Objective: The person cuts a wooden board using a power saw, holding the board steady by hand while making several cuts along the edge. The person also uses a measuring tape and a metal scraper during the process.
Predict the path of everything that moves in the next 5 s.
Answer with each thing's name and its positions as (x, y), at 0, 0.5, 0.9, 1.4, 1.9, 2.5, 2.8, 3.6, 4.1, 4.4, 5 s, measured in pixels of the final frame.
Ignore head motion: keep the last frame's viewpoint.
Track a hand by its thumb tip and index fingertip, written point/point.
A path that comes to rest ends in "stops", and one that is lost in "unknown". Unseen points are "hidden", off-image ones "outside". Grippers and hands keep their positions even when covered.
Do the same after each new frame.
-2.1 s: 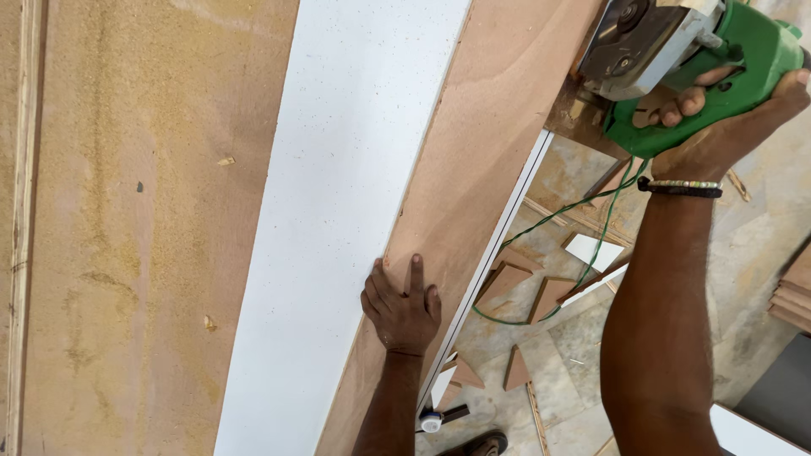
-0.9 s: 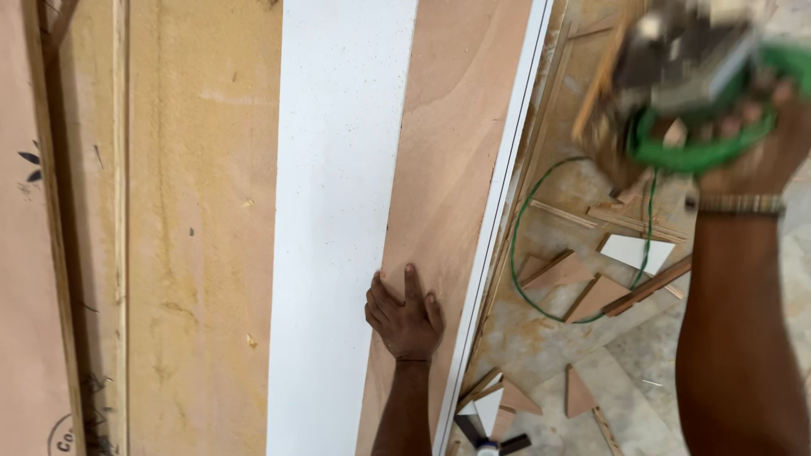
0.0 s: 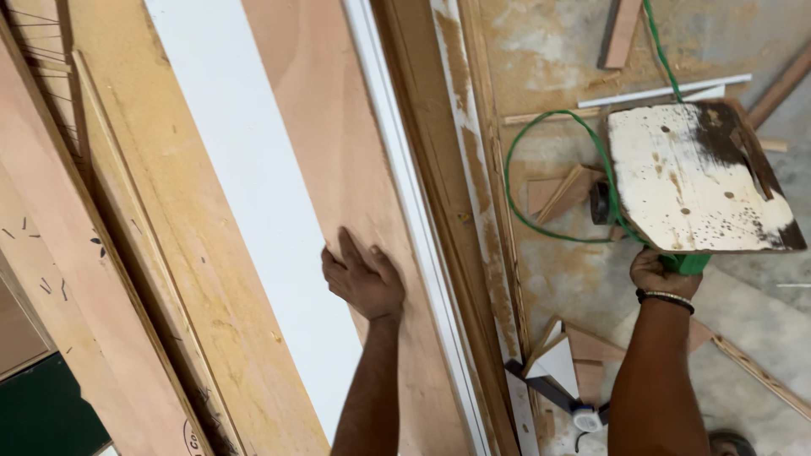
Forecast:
left hand: (374, 247)/(340, 233) (375, 248)/(339, 235) (364, 244)/(332, 230) (359, 242)/(327, 226) (353, 237)/(323, 223) (356, 242)/(321, 221) (359, 253)/(310, 230) outside outside outside outside
right hand: (698, 240)/(684, 230) (518, 283)/(515, 271) (437, 259)/(440, 255) (430, 253)/(437, 257) (430, 247)/(439, 253) (515, 338)/(515, 331) outside (514, 450)/(511, 449) (509, 444)/(506, 442) (512, 438)/(512, 437) (530, 443)/(536, 443)

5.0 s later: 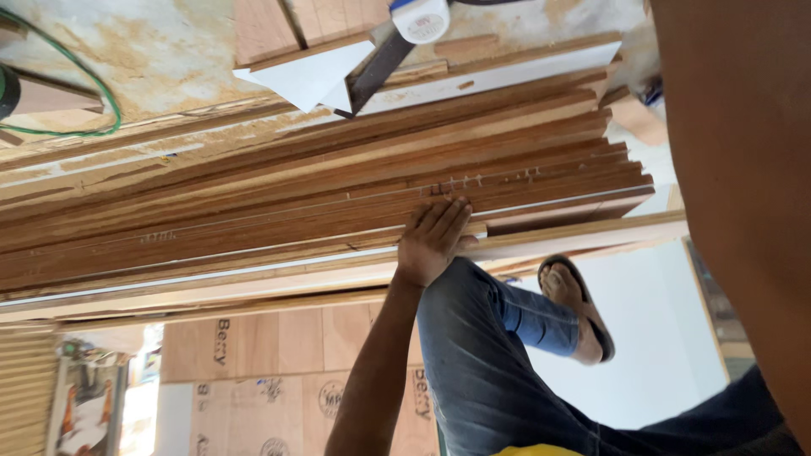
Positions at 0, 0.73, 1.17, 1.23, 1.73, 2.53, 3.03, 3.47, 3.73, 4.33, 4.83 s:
long pinkish plywood plank: (298, 281) (298, 281) (298, 281) (298, 281) (298, 281) (298, 281) (367, 277) (283, 261) (270, 261) stops
left hand: (475, 239)/(465, 207) (359, 252)/(322, 248) (335, 271)/(297, 269) (333, 271)/(298, 267) (330, 275)/(295, 269) (334, 281)/(301, 283) (321, 265)/(287, 281) (251, 291)/(258, 308) (250, 288)/(259, 306) (258, 281)/(262, 303) (257, 276)/(261, 299)
right hand: (565, 6)/outside outside (411, 247)/(404, 223) (398, 253)/(395, 229) (389, 252)/(387, 220) (409, 244)/(402, 227) (492, 278)/(493, 263) (501, 239)/(502, 217) (506, 211)/(506, 190) (504, 228)/(502, 206) (502, 230)/(500, 211)

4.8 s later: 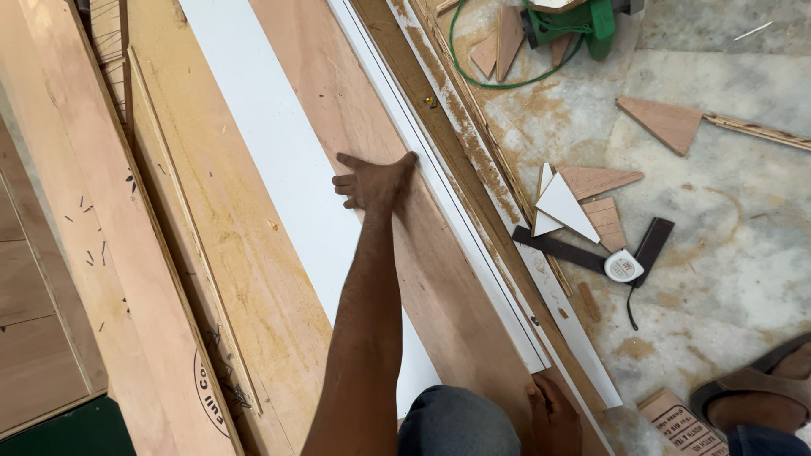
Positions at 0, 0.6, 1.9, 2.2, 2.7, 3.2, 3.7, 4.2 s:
long pinkish plywood plank: (384, 175) (387, 178) (407, 254) (406, 255) (417, 251) (385, 173) (419, 250) (416, 264)
left hand: (414, 159)/(336, 159) (412, 152)/(336, 152) (394, 163)/(330, 154) (396, 166)/(330, 155) (403, 163)/(331, 154) (412, 154)/(331, 156) (395, 163)/(333, 173) (388, 162)/(332, 173)
right hand: (531, 387)/(533, 378) (532, 378)/(535, 369) (532, 392)/(536, 383) (531, 392)/(535, 381) (536, 393)/(539, 382) (531, 387)/(535, 378) (538, 402)/(539, 399) (530, 393)/(534, 382)

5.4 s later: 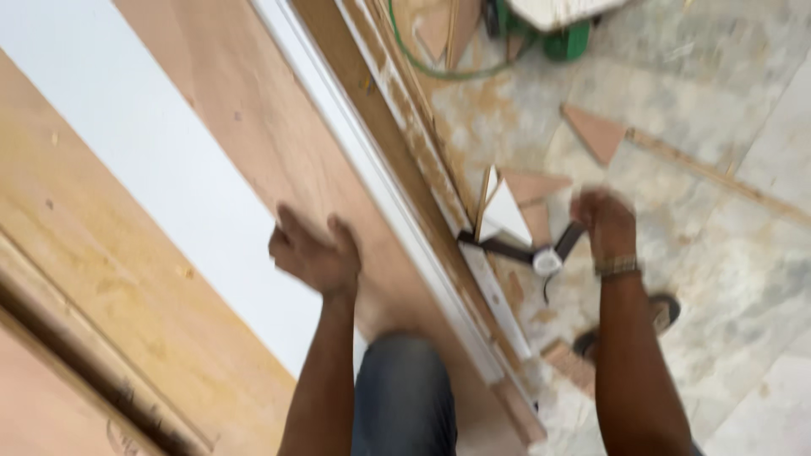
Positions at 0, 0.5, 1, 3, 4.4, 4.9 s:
green power saw with wooden base plate: (551, 18) outside hidden (555, 399) (567, 431) (555, 404)
right hand: (597, 205)/(584, 210) outside unknown

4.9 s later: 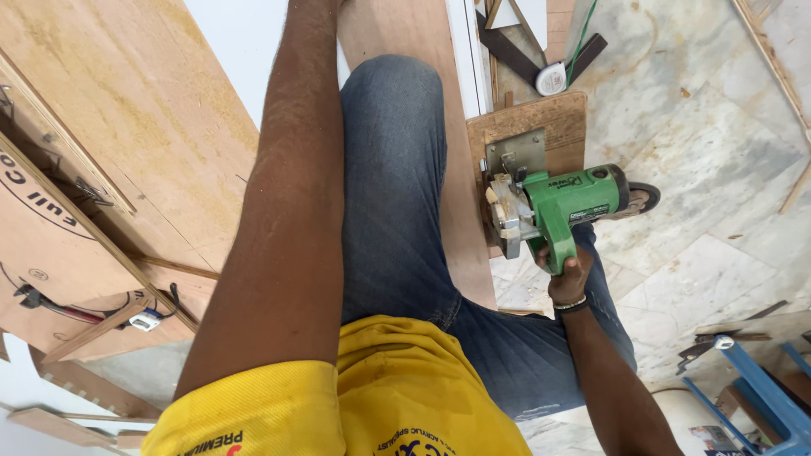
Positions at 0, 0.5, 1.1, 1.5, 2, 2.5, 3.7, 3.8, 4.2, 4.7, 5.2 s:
green power saw with wooden base plate: (547, 193) (554, 172) (562, 95) (569, 43) outside outside outside outside outside outside hidden
right hand: (577, 259)/(545, 251) (584, 237)/(547, 231) (573, 161)/(539, 167) (590, 107)/(538, 121) (597, 37)/(542, 74) outside outside outside outside outside unknown

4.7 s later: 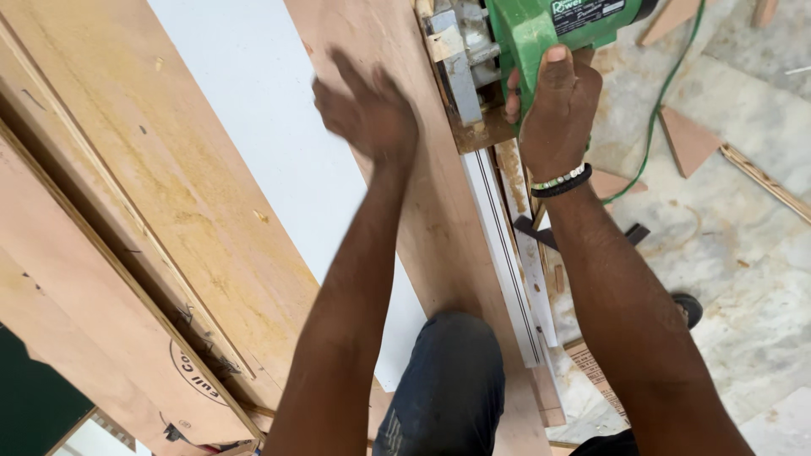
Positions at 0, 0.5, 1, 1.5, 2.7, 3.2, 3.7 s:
green power saw with wooden base plate: (532, 38) outside outside outside outside outside outside
left hand: (376, 75)/(327, 56) outside outside outside outside outside outside
right hand: (563, 54)/(517, 76) outside outside outside outside outside outside

